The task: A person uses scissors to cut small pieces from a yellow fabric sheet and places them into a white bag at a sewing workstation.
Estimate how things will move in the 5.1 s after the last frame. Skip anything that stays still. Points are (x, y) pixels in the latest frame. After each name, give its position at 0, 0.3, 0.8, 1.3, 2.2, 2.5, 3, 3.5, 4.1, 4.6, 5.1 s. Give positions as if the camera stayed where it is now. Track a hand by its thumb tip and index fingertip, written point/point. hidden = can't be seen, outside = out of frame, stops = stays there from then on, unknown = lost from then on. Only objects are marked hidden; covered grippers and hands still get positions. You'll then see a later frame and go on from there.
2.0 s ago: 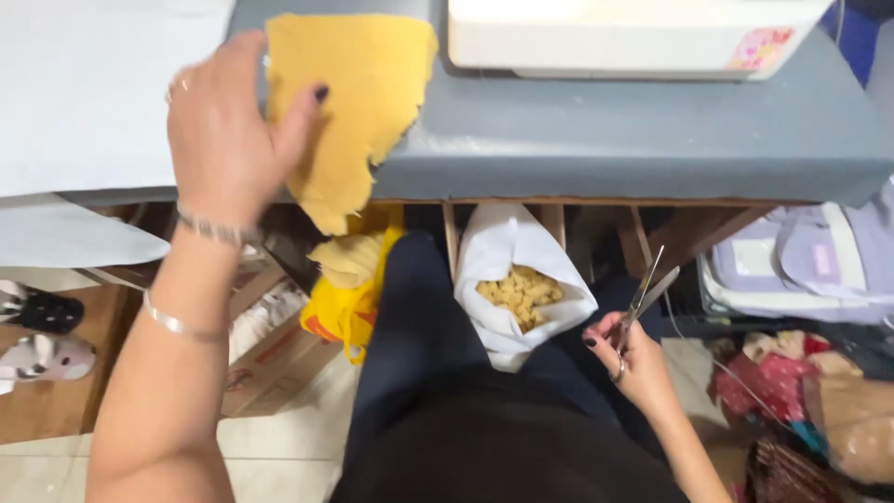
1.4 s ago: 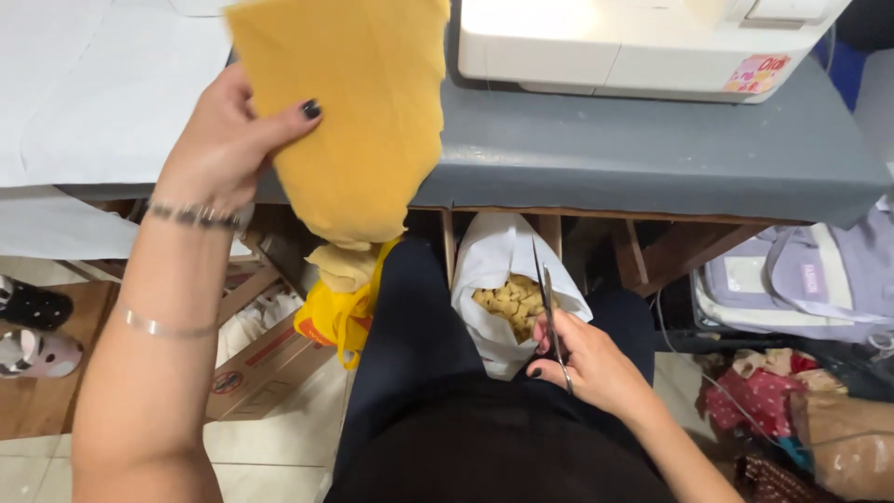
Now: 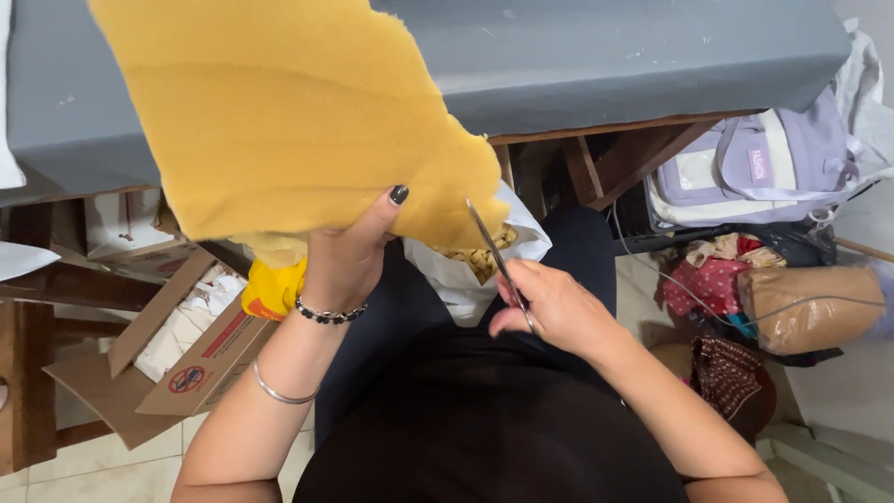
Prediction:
metal scissors: (500, 265) (498, 264) (495, 263) (490, 247) (451, 142) (457, 160) (463, 162) (474, 172) (535, 227) (535, 254) (560, 218)
yellow fabric sheet: (300, 126) (314, 145) (346, 149) (370, 174) (336, 107) (340, 110) (347, 127) (347, 145) outside outside hidden
short jagged yellow fabric strip: hidden hidden hidden hidden (454, 116) (471, 125) (483, 121) (482, 89) hidden hidden (464, 269)
left hand: (396, 192)/(385, 158) (428, 224)/(401, 184) (437, 234)/(430, 197) (443, 259)/(442, 230) (378, 191)/(380, 163) (401, 222)/(391, 224) (453, 91)/(422, 102) (443, 59)/(418, 51) outside (230, 35)/(249, 38) (406, 263)/(414, 272)
right hand: (485, 334)/(510, 299) (488, 344)/(508, 301) (481, 329)/(506, 302) (466, 317)/(498, 281) (430, 219)/(461, 204) (435, 228)/(477, 204) (436, 218)/(494, 186) (467, 247)/(510, 207) (518, 276)/(536, 265) (521, 307)/(530, 285) (510, 259)/(516, 242)

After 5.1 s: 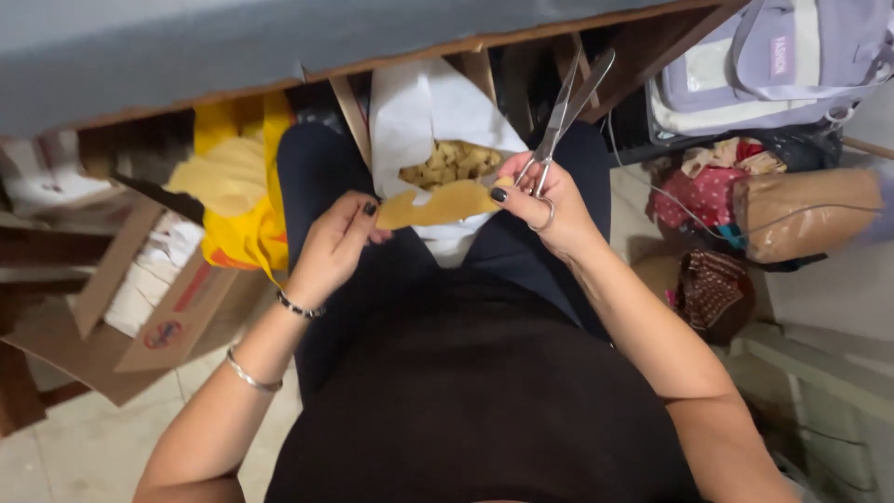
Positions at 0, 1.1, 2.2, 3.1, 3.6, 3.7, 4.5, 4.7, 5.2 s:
metal scissors: (550, 137) (485, 209) (485, 213) (471, 213) (470, 214) (472, 213) (473, 210) (473, 220) (470, 213)
short jagged yellow fabric strip: (439, 205) (432, 197) (436, 197) (432, 198) (429, 197) (428, 196) (423, 190) (422, 188) (407, 189)
left hand: (369, 205)/(381, 214) (428, 218)/(413, 197) (435, 219)/(425, 202) (435, 217)/(426, 201) (431, 214)/(422, 198) (429, 212)/(420, 197) (420, 194)/(424, 181) (421, 188)/(426, 177) (422, 186)/(415, 183)
right hand: (492, 190)/(498, 169) (489, 246)/(499, 256) (481, 244)/(496, 252) (468, 244)/(485, 256) (471, 254)/(487, 261) stops

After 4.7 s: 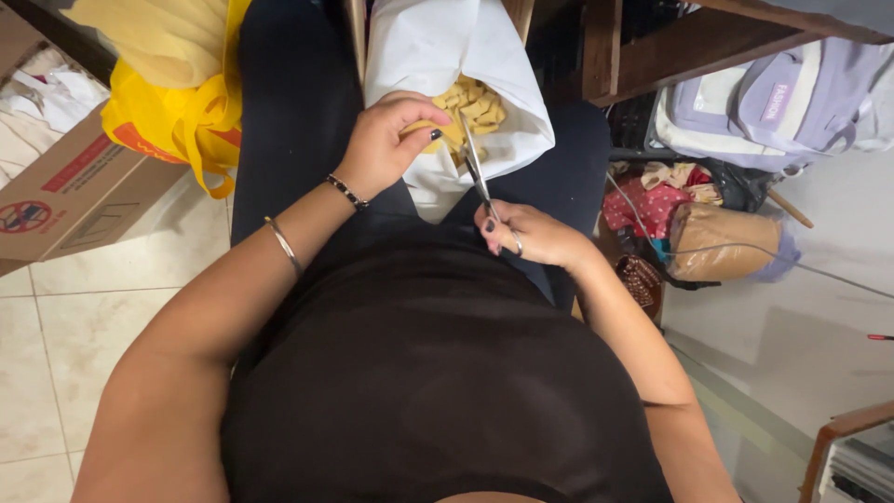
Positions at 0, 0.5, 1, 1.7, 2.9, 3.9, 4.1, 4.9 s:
short jagged yellow fabric strip: (436, 129) (417, 125) (427, 135) (442, 141) (442, 120) (446, 141) (448, 139) hidden
left hand: (433, 128)/(445, 117) (434, 126)/(430, 121) (437, 138)/(444, 122) (453, 145)/(446, 122) (430, 138)/(424, 126) (453, 159)/(450, 158) (447, 156)/(444, 150) (448, 140)/(451, 137)

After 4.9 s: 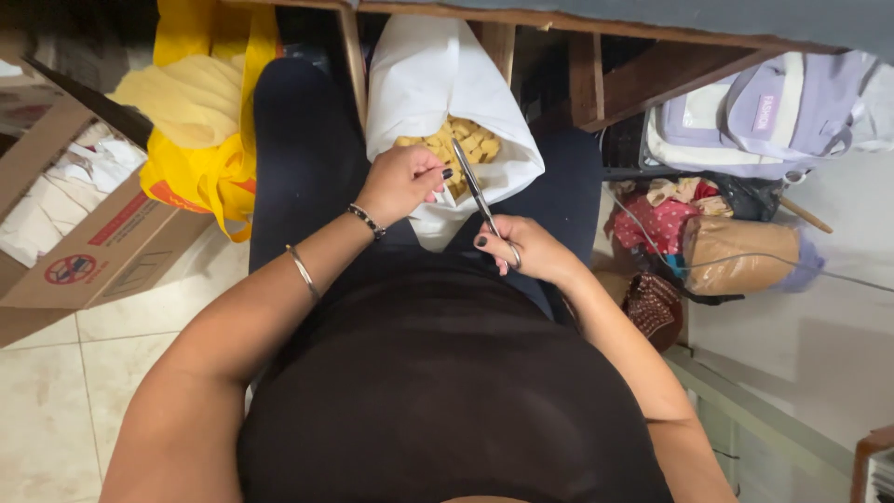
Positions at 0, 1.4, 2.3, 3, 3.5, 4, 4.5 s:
metal scissors: (478, 197) (507, 217) (666, 11) (799, 9) (564, 200) (568, 161) (585, 144)
left hand: (441, 173)/(445, 171) outside (491, 84)/(538, 93) (551, 237)/(558, 165) (525, 107)/(513, 48) (537, 120)/(520, 67) (523, 183)/(521, 105)
right hand: (477, 238)/(486, 251) (482, 276)/(503, 266) (564, 120)/(554, 29) (647, 69)/(652, 7) (519, 305)/(523, 209) (505, 253)/(532, 216) (521, 236)/(549, 204)

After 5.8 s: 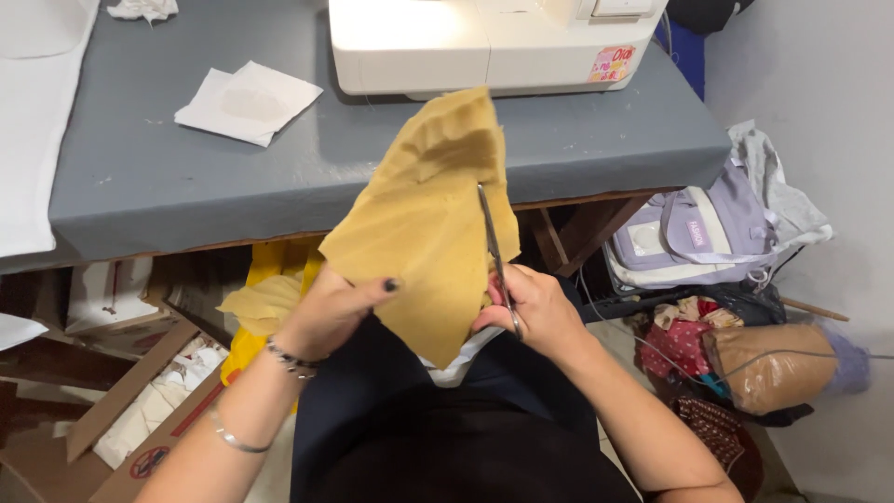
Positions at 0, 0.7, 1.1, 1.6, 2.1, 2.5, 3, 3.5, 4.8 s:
metal scissors: (497, 260) (491, 270) (493, 266) (488, 244) (479, 244) (492, 258) (585, 213) (587, 236) (472, 331)
yellow fabric sheet: (426, 231) (431, 289) (430, 289) (432, 296) (397, 319) (389, 311) (409, 264) (235, 120) hidden
long yellow fabric strip: (507, 231) (492, 240) (491, 223) (489, 209) (478, 223) (457, 292) (533, 237) (533, 266) (369, 329)
left hand: (395, 279)/(401, 225) (432, 206)/(431, 211) (439, 199)/(440, 190) (451, 199)/(443, 206) (462, 249)/(480, 195) (453, 254)/(457, 223) (398, 177)/(407, 108) unknown
right hand: (475, 321)/(499, 303) (483, 352)/(494, 301) (485, 339)/(494, 300) (474, 316)/(494, 290) (475, 317)/(490, 288) (493, 334)/(499, 301) (522, 255)/(528, 256) (532, 269)/(537, 267) (472, 356)/(488, 376)

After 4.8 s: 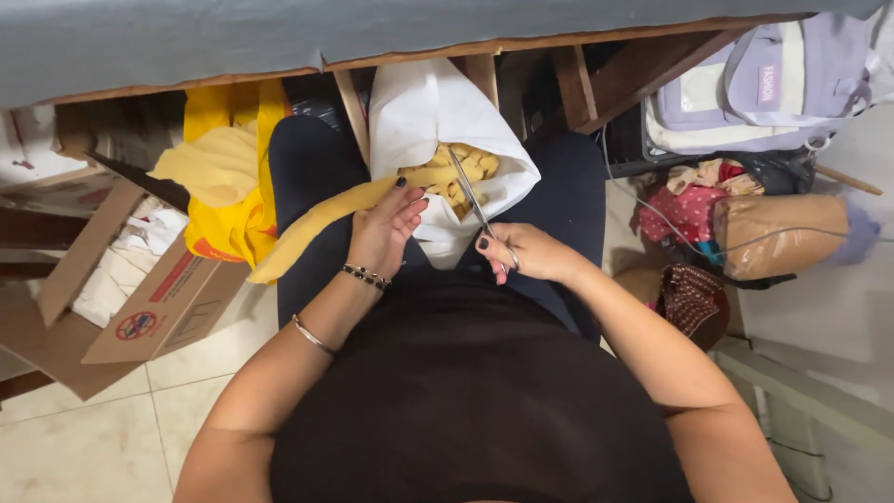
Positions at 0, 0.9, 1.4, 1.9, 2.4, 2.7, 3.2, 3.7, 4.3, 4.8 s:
metal scissors: (476, 210) (477, 214) (469, 214) (466, 213) (483, 197) (471, 172) (513, 143) (514, 152) (487, 196) (491, 204)
long yellow fabric strip: (349, 203) (354, 204) (355, 204) (357, 204) (347, 201) (353, 200) (388, 176) (399, 180) (402, 192) (396, 192)
left hand: (407, 184)/(412, 190) (416, 183)/(425, 189) (426, 179)/(432, 187) (433, 179)/(436, 193) (432, 180)/(432, 193) (433, 177)/(431, 187) (401, 207)/(380, 182) (373, 213)/(365, 195) (380, 225)/(376, 196) (380, 222)/(374, 194)
right hand: (476, 241)/(492, 261) (483, 237)/(490, 262) (472, 240)/(484, 264) (467, 241)/(481, 267) (474, 241)/(487, 233) (462, 222)/(464, 203) (480, 182)/(482, 180) (496, 189)/(494, 197) (486, 224)/(503, 244) (497, 224)/(518, 250)

